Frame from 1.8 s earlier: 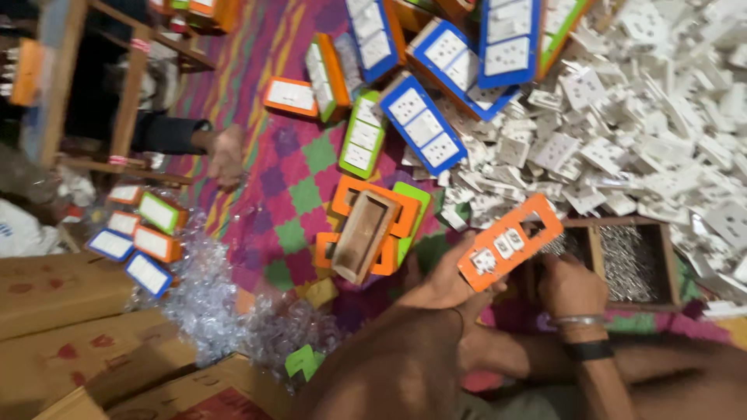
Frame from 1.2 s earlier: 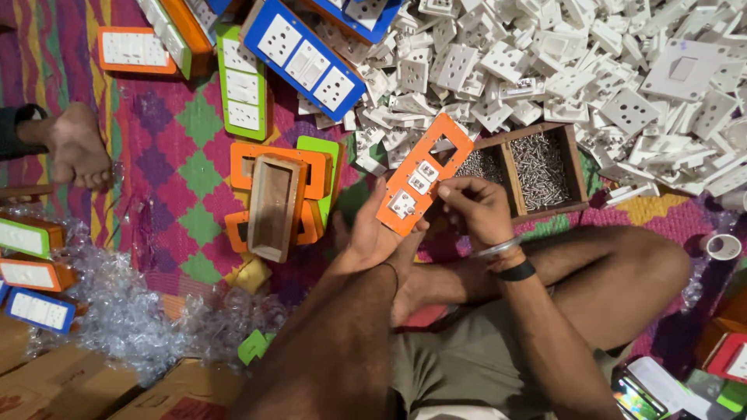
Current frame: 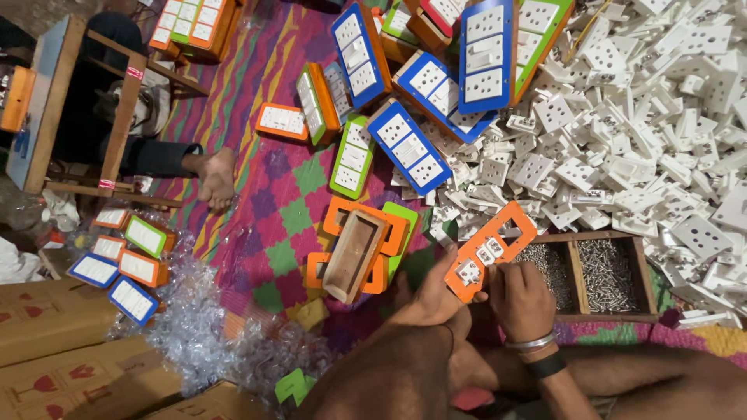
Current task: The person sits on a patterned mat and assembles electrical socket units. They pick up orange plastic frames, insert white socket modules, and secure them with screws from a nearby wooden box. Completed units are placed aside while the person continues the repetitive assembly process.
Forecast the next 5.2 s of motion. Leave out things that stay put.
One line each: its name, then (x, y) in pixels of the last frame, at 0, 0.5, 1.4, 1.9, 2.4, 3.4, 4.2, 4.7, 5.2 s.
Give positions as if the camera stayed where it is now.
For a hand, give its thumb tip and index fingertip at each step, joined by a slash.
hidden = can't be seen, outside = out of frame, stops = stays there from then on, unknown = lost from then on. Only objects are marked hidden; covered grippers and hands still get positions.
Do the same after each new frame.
orange faceplate with switches: (490, 251) (490, 251) (485, 248) (484, 246) (471, 239) (477, 242) (488, 247) (485, 251) (493, 254)
left hand: (450, 247)/(485, 254) (446, 245)/(483, 250) (448, 238)/(477, 244) (434, 236)/(463, 235) (429, 235)/(466, 231) (431, 240)/(469, 241) (445, 241)/(483, 246) (441, 247)/(480, 252) (451, 252)/(479, 255)
right hand: (493, 268)/(502, 271) (491, 266)/(501, 269) (490, 270)/(493, 256) (480, 266)/(490, 261) (470, 278)/(483, 251) (486, 287)/(490, 274) (532, 283)/(529, 278) (524, 288)/(527, 287) (539, 283)/(535, 274)

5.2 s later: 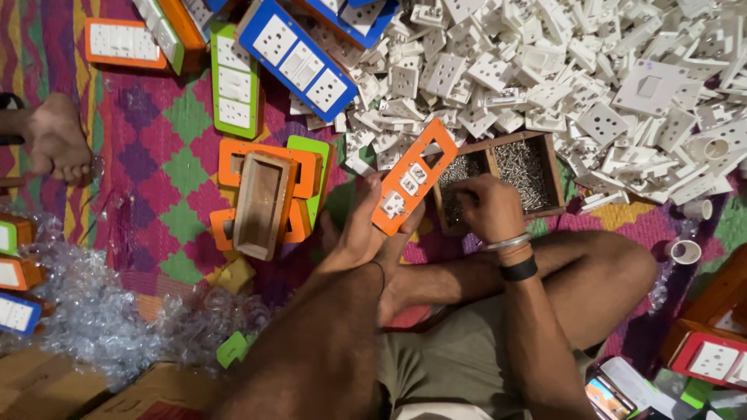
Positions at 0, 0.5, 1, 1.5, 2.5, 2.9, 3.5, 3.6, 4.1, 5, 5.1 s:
orange faceplate with switches: (414, 176) (414, 178) (425, 186) (433, 190) (432, 188) (432, 191) (431, 190) (431, 190) (429, 188) (434, 190) (435, 191)
left hand: (371, 182)/(401, 179) (373, 182)/(401, 178) (389, 187)/(408, 181) (404, 196)/(417, 188) (404, 198)/(416, 192) (402, 195)/(418, 192) (400, 193)/(418, 193) (400, 193)/(419, 194) (399, 193)/(415, 192) (407, 196)/(420, 191) (409, 197)/(421, 191)
right hand: (462, 196)/(457, 187) (452, 198)/(447, 194) (448, 192)/(448, 184) (434, 200)/(434, 191) (429, 189)/(438, 189) (433, 188)/(447, 188) (426, 191)/(438, 191) (427, 189)/(439, 189) (424, 193)/(434, 189) (438, 188)/(454, 183) (440, 188)/(454, 183)

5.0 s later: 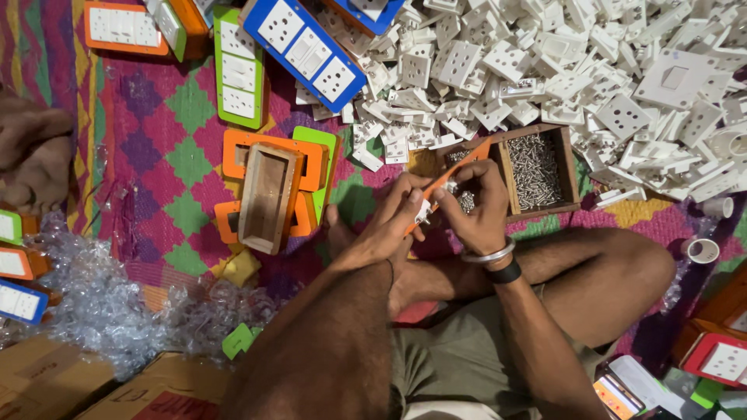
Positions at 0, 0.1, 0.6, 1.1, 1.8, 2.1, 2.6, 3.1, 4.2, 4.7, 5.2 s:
orange faceplate with switches: (444, 184) (445, 185) (437, 184) (412, 196) (415, 187) (416, 187) (413, 190) (410, 188) (404, 181) (406, 185) (413, 188)
white socket module: hidden hidden hidden hidden (445, 179) (447, 178) (444, 179) (441, 177) (431, 163) (434, 171) (442, 176)
left hand: (417, 191)/(429, 184) (419, 191)/(430, 185) (434, 218)/(426, 155) (421, 220)/(400, 163) (413, 214)/(407, 153) (420, 213)/(406, 153) (424, 215)/(404, 154) (418, 213)/(401, 154) (414, 202)/(390, 150) (416, 208)/(393, 153) (421, 209)/(403, 155)
right hand: (448, 182)/(465, 177) (450, 182)/(465, 177) (488, 176)/(475, 181) (554, 134)/(568, 112) (457, 184)/(465, 181) (487, 170)/(503, 174) (533, 168)/(537, 166) (469, 192)/(471, 184) (483, 172)/(503, 167) (529, 168)/(533, 163) (502, 172)/(507, 171)

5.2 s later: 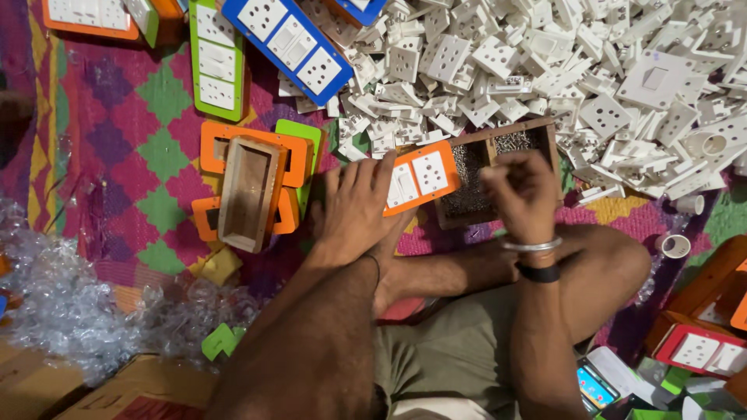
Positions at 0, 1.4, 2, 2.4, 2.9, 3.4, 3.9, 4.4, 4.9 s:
orange faceplate with switches: (400, 184) (416, 194) (394, 183) (399, 188) (405, 190) (397, 188) (391, 186) (405, 192) (415, 201)
white socket module: (430, 173) (443, 179) (409, 151) (417, 157) (424, 161) (415, 156) (407, 153) (423, 164) (439, 174)
left hand: (408, 206)/(390, 151) (412, 226)/(441, 190) (378, 183)/(392, 150) (385, 185)/(397, 152) (392, 188)/(402, 152) (374, 177)/(409, 173) (370, 174)/(405, 165) (397, 189)/(406, 154) (416, 203)/(424, 166)
right hand: (488, 169)/(493, 168) (474, 170)/(465, 169) (438, 190)/(443, 187) (446, 180)/(448, 175) (443, 169)/(440, 169) (426, 169)/(438, 167) (446, 182)/(444, 185) (452, 194)/(450, 189) (454, 179)/(455, 170)

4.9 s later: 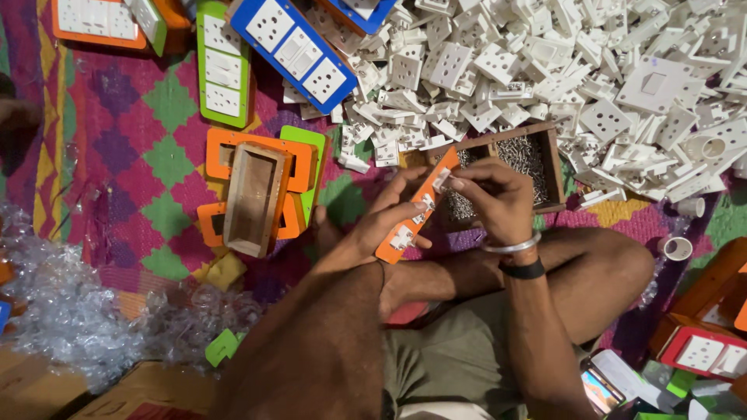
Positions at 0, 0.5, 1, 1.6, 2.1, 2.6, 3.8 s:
orange faceplate with switches: (419, 205) (422, 207) (422, 205) (426, 211) (405, 197) (244, 201) hidden
white socket module: (442, 178) (442, 188) (440, 187) (443, 191) (430, 168) (259, 175) hidden
left hand: (420, 207)/(427, 171) (425, 211)/(430, 177) (424, 212)/(430, 177) (428, 217)/(434, 181) (418, 207)/(412, 159) (288, 218)/(262, 178) (249, 182)/(252, 126)
right hand: (457, 183)/(459, 174) (452, 186)/(450, 178) (447, 186)/(452, 180) (453, 178)/(464, 173) (460, 174)/(472, 159) (470, 168)/(474, 164) (453, 177)/(458, 171)

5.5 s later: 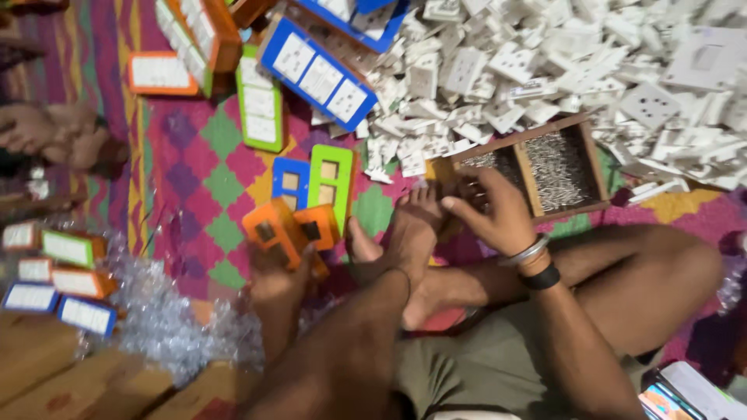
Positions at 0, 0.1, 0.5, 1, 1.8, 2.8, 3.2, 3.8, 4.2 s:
orange three-slot frame: (271, 233) (266, 236) (384, 187) (432, 191) (459, 183) (450, 173) (453, 174) (455, 170) (463, 167)
wooden socket housing box: (299, 239) (297, 239) (282, 247) stops
white socket module: hidden hidden hidden hidden (435, 208) (424, 197) (428, 195) (431, 191) (434, 187)
left hand: (457, 228)/(437, 188) (453, 228)/(433, 184) (382, 206)/(376, 189) (376, 201)/(399, 188) (402, 194)/(421, 177) (419, 196)/(436, 174) (425, 191)/(439, 170) (426, 190)/(438, 168) (429, 187)/(443, 163)
right hand: (448, 202)/(463, 172) (446, 204)/(462, 171) (426, 240)/(433, 214) (508, 163)/(505, 177) (454, 207)/(457, 203) (559, 169)/(562, 164) (456, 219)/(454, 210) (445, 212)/(443, 206) (447, 205)/(456, 210)

